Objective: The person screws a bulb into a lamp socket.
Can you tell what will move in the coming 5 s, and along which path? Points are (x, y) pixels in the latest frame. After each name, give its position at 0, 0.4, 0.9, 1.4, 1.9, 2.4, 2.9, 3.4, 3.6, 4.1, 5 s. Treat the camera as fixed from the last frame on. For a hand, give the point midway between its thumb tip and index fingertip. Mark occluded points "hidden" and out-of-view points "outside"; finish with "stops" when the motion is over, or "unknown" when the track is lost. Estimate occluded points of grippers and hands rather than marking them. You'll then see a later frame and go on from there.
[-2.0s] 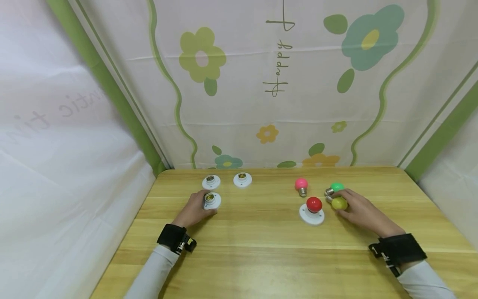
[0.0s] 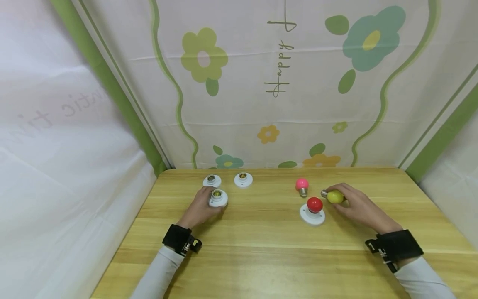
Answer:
white lamp socket: (218, 198) (220, 197) (224, 197) (228, 197) (233, 197) (238, 196) (244, 196) (250, 196) (252, 196) (256, 197) (263, 201)
yellow light bulb: (334, 197) (332, 195) (329, 193) (326, 191) (323, 190) (321, 189) (317, 189) (314, 187) (312, 187) (308, 187) (299, 189)
left hand: (219, 201) (221, 199) (225, 198) (230, 199) (236, 199) (241, 200) (246, 198) (253, 198) (255, 198) (260, 200) (267, 204)
right hand: (333, 200) (331, 198) (328, 195) (326, 194) (322, 193) (320, 192) (316, 191) (314, 190) (312, 190) (307, 190) (297, 191)

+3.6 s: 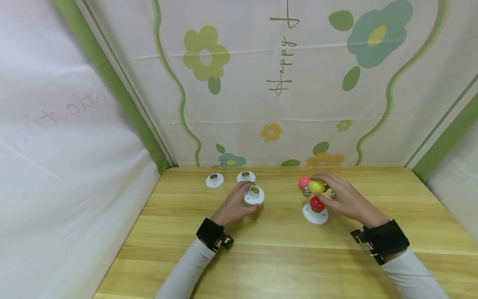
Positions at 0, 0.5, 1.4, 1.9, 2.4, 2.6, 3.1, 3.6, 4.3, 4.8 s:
white lamp socket: (254, 195) (259, 196) (265, 200) (270, 201) (275, 202) (277, 203) (280, 206) stops
yellow light bulb: (315, 186) (310, 186) (301, 188) (296, 187) (292, 189) (290, 189) (285, 193) stops
left hand: (257, 197) (262, 199) (269, 203) (274, 204) (280, 205) (282, 206) (286, 206) stops
right hand: (315, 189) (309, 189) (300, 190) (295, 190) (290, 191) (288, 192) (284, 195) (283, 197) stops

